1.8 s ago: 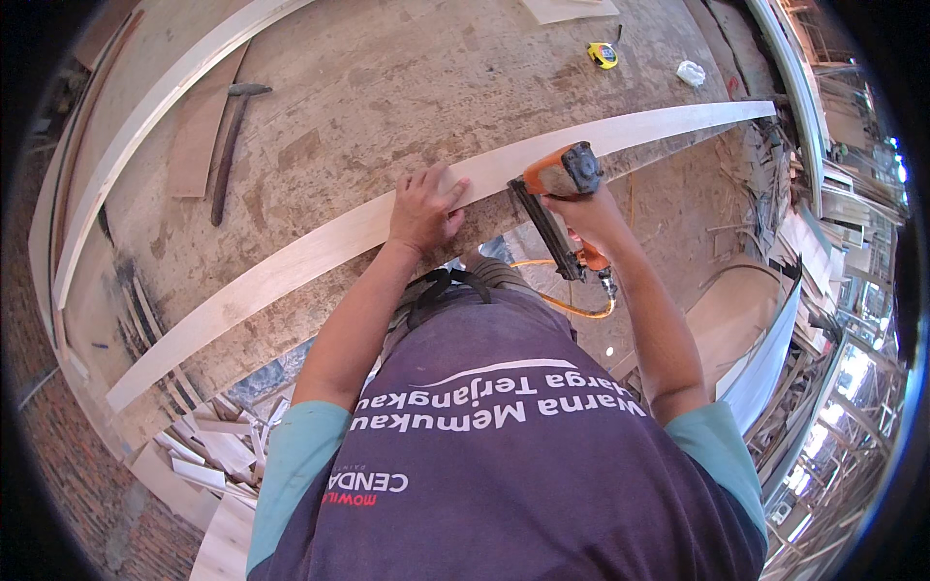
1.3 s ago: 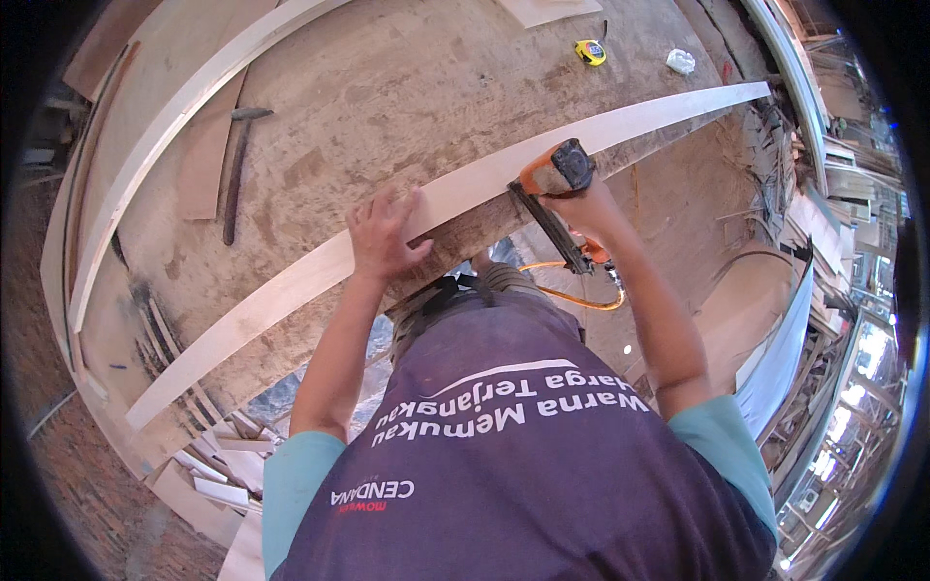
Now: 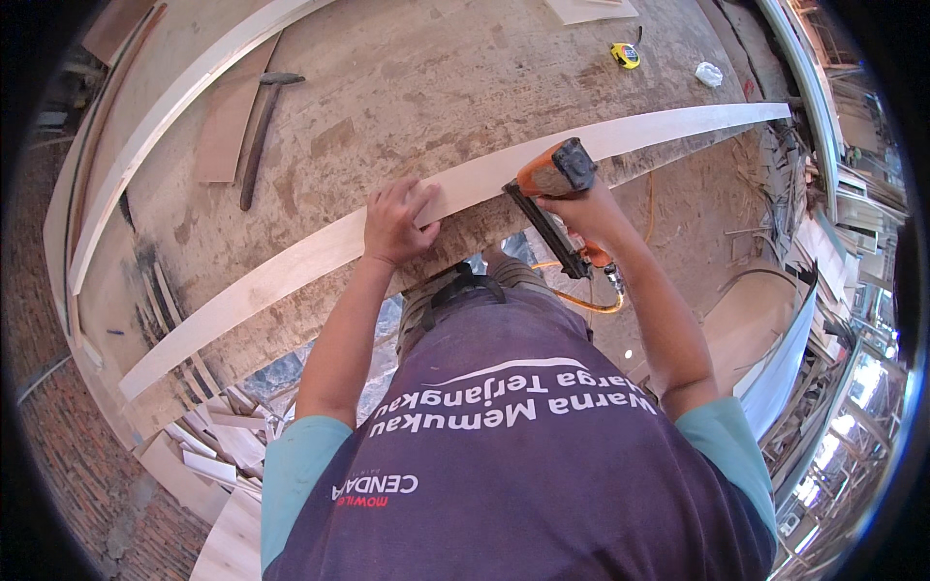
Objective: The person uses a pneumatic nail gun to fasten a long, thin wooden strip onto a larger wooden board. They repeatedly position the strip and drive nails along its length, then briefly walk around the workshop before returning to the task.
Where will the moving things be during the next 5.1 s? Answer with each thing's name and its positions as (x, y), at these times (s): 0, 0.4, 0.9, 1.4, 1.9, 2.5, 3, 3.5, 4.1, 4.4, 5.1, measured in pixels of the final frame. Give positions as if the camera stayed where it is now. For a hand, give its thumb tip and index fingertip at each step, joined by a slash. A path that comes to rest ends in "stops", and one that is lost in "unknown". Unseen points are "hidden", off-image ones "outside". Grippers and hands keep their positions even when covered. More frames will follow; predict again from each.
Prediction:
orange pneumatic nail gun: (555, 195) (549, 198) (550, 199) (581, 103) (569, 73) (574, 76) (574, 76) (574, 76) (574, 76) (574, 76) (589, 64)
long pale wooden strip: (465, 184) (458, 187) (460, 186) (480, 181) (461, 189) (386, 214) (421, 200) (403, 210) (412, 211) (460, 192) (479, 191)
left hand: (431, 223)/(436, 187) (433, 224)/(437, 187) (433, 225)/(436, 186) (427, 231)/(432, 188) (441, 231)/(438, 183) (368, 252)/(325, 196) (301, 291)/(293, 254) (300, 288)/(300, 248) (302, 291)/(304, 250) (300, 297)/(303, 255) (296, 303)/(297, 270)
right hand: (540, 204)/(548, 182) (534, 208)/(544, 186) (533, 209)/(541, 187) (572, 109)/(568, 98) (536, 122)/(520, 72) (482, 196)/(456, 158) (475, 203)/(450, 166) (447, 222)/(420, 184) (443, 225)/(413, 193) (543, 122)/(550, 100) (591, 90)/(604, 63)

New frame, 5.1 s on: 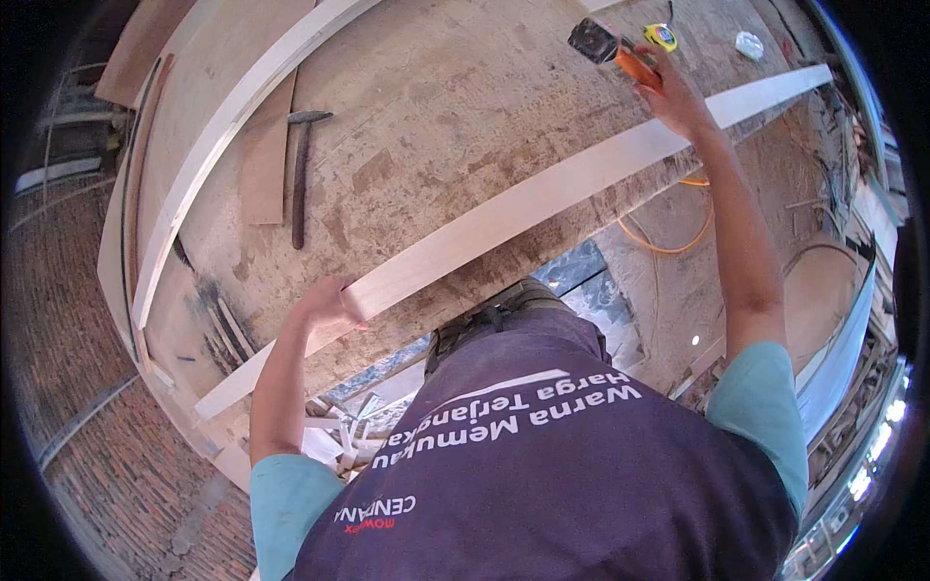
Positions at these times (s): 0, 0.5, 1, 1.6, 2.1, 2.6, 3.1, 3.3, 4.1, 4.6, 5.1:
orange pneumatic nail gun: (622, 57) (601, 239) (566, 260) (560, 258) (554, 253) (546, 258) (517, 274) (516, 274) (501, 272) (532, 106) (531, 117)
long pale wooden strip: (530, 200) (487, 213) (479, 221) (476, 224) (468, 230) (466, 231) (456, 236) (452, 239) (451, 244) (477, 230) (465, 238)
left hand: (361, 329)/(359, 296) (368, 315)/(366, 279) (369, 316)/(364, 281) (371, 319)/(366, 281) (372, 316)/(369, 278) (373, 317)/(372, 278) (375, 315)/(371, 276) (375, 316)/(372, 277) (377, 316)/(373, 278) (374, 322)/(364, 286) (375, 323)/(358, 290)
right hand: (630, 85)/(638, 53) (581, 235)/(592, 234) (538, 252)/(555, 254) (535, 251)/(550, 251) (534, 252)/(545, 247) (523, 257)/(537, 249) (496, 279)/(510, 274) (495, 279)/(512, 274) (486, 288)/(503, 272) (540, 129)/(527, 79) (496, 184)/(467, 138)

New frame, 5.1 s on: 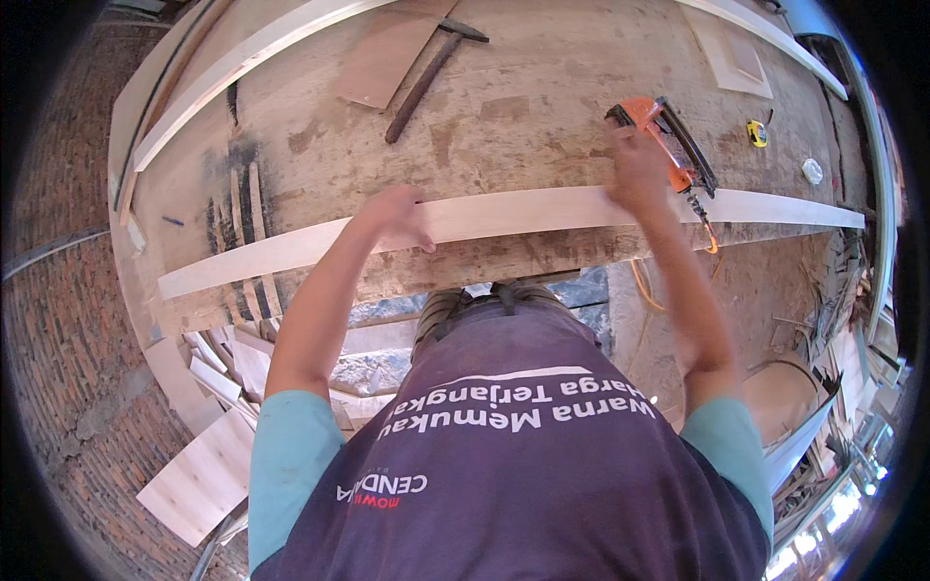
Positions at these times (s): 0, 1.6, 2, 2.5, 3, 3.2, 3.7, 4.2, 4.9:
orange pneumatic nail gun: (664, 141) (656, 135) (675, 126) (601, 247) (546, 269) (546, 269) (545, 264) (530, 255) (622, 127)
long pale wooden strip: (552, 209) (575, 205) (577, 206) (540, 209) (522, 208) (521, 208) (521, 208) (520, 206) (542, 209)
left hand: (427, 250)/(418, 212) (470, 240)/(491, 207) (466, 239)/(489, 207) (474, 239)/(493, 209) stops
right hand: (602, 177)/(603, 127) (659, 171)/(676, 156) (679, 154)/(694, 135) (593, 252)/(603, 248) (538, 265)/(554, 257) (537, 264)/(553, 258) (537, 261)/(555, 250) (528, 265)/(551, 248) (596, 152)/(626, 107)

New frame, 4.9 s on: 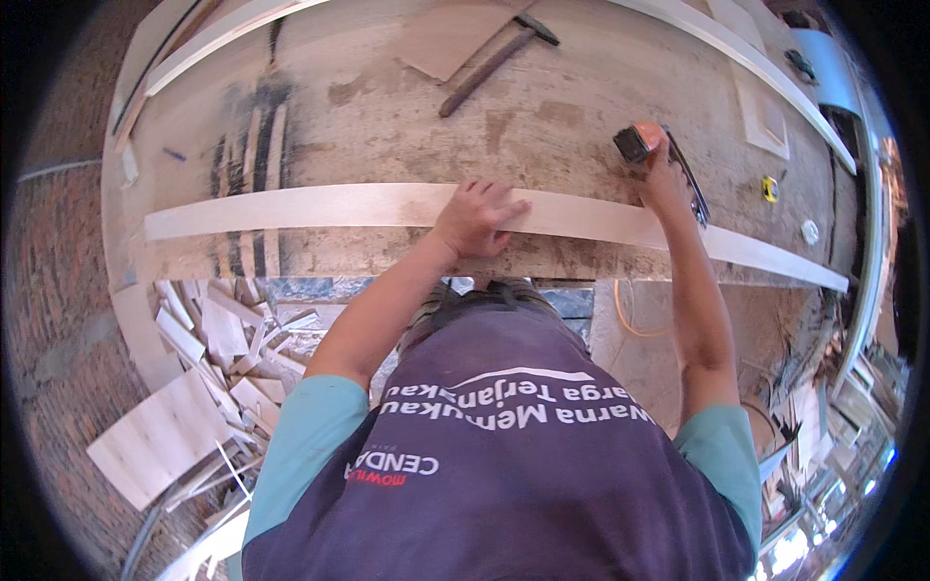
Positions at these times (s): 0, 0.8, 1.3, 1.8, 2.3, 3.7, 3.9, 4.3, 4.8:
orange pneumatic nail gun: (661, 157) (659, 171) (659, 171) (656, 162) (692, 206) (511, 267) (503, 268) (517, 258) (624, 160)
long pale wooden strip: (574, 216) (508, 207) (518, 209) (566, 214) (556, 214) (504, 208) (509, 208) (592, 219) (608, 222)
left hand: (504, 234)/(527, 205) (446, 234)/(452, 176) (406, 228)/(414, 180) (398, 229)/(407, 177) (404, 227)/(412, 178) (419, 230)/(422, 181) (416, 230)/(421, 181) (415, 226)/(419, 178) (402, 223)/(406, 177)
right hand: (628, 174)/(663, 138) (554, 232)/(545, 186) (548, 235)/(547, 188) (649, 186)/(664, 169) (670, 197)/(681, 194) (502, 256)/(516, 260) (497, 255)/(509, 261) (499, 255)/(524, 241) (592, 148)/(617, 123)

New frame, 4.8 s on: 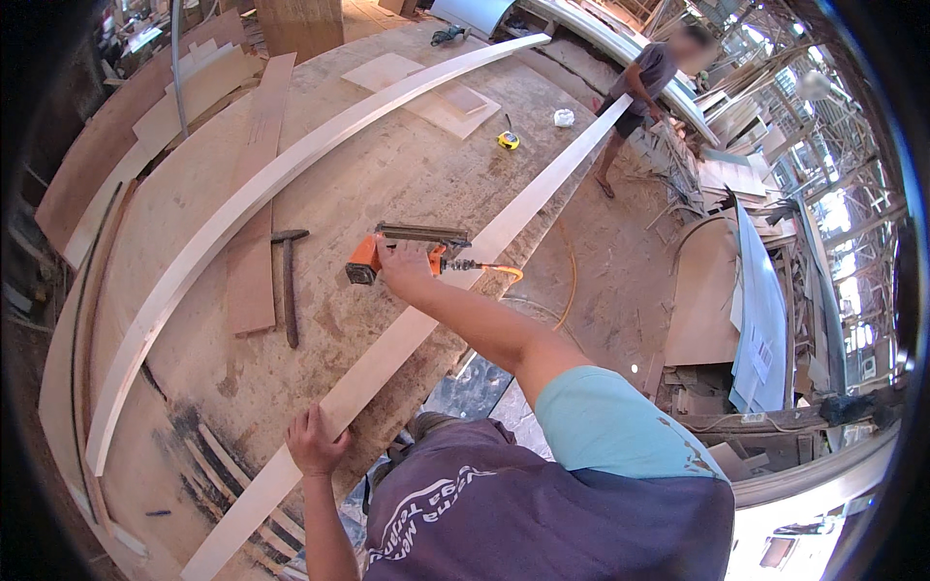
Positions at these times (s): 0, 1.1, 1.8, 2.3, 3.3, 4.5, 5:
orange pneumatic nail gun: (407, 254) (405, 259) (405, 259) (405, 259) (405, 259) (382, 246) (398, 348)
long pale wooden strip: (443, 295) (346, 401) (369, 370) (363, 379) (380, 359) (394, 355) (366, 382)
left hand: (342, 433)/(314, 404) (288, 482)/(252, 453) (280, 503)/(263, 476) (280, 503)/(265, 475) (283, 509)/(259, 477) (287, 515)/(266, 484) (290, 511)/(266, 481)
right hand: (387, 269)/(383, 237) (385, 392)/(348, 369) (355, 434)/(316, 402) (338, 437)/(306, 418) (362, 414)/(334, 399) (392, 266)/(390, 246) (379, 353)/(399, 333)

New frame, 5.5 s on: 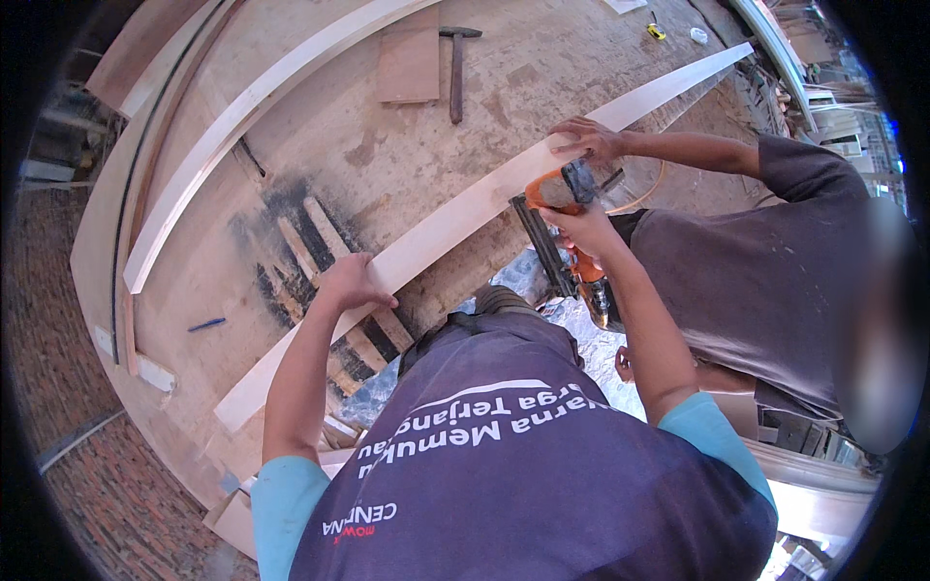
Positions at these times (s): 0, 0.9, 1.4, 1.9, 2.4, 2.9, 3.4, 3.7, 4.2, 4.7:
orange pneumatic nail gun: (562, 215) (552, 212) (544, 209) (539, 217) (515, 224) (506, 234) (472, 254) (469, 256) (452, 261) (454, 264)
long pale wooden strip: (509, 182) (498, 188) (484, 194) (478, 200) (472, 203) (462, 209) (449, 220) (445, 221) (484, 201) (480, 201)
left hand: (392, 306)/(369, 272) (392, 307)/(370, 270) (392, 294)/(372, 250) (394, 290)/(374, 251) (398, 290)/(376, 249) (400, 291)/(378, 251) (402, 290)/(379, 248) (404, 290)/(381, 252) (405, 291)/(382, 250) (330, 351)/(295, 312)
right hand: (543, 211)/(548, 214) (530, 217)/(537, 211) (524, 216)/(534, 207) (520, 225)/(527, 227) (497, 236)/(506, 226) (491, 248)/(495, 230) (459, 270)/(467, 245) (458, 270)/(461, 241) (446, 281)/(455, 255) (447, 283)/(451, 253)

